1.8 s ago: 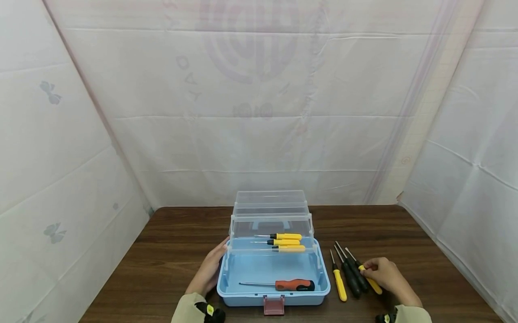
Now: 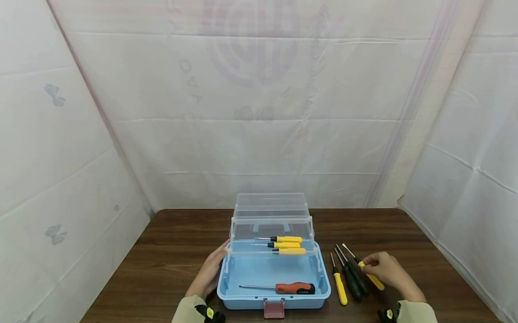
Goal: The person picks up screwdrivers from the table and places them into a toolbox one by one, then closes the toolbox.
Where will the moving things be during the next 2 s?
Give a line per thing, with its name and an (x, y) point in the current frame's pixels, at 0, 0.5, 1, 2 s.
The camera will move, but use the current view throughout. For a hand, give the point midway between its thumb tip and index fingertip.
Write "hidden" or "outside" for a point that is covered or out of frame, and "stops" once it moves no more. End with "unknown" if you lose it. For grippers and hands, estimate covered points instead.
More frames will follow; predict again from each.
yellow-handled flathead screwdriver: (365, 268) (360, 261) (355, 254) hidden
right hand: (357, 268) (352, 261) (348, 254) unknown

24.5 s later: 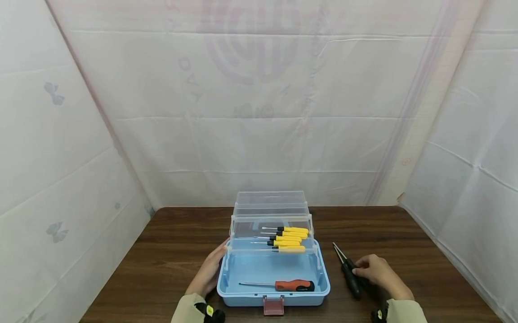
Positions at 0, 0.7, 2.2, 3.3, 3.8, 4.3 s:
dark green-handled screwdriver: (353, 267) (354, 267) (355, 262) (350, 242) (342, 231) hidden
right hand: (350, 271) (350, 272) (352, 266) (345, 245) (337, 234) unknown

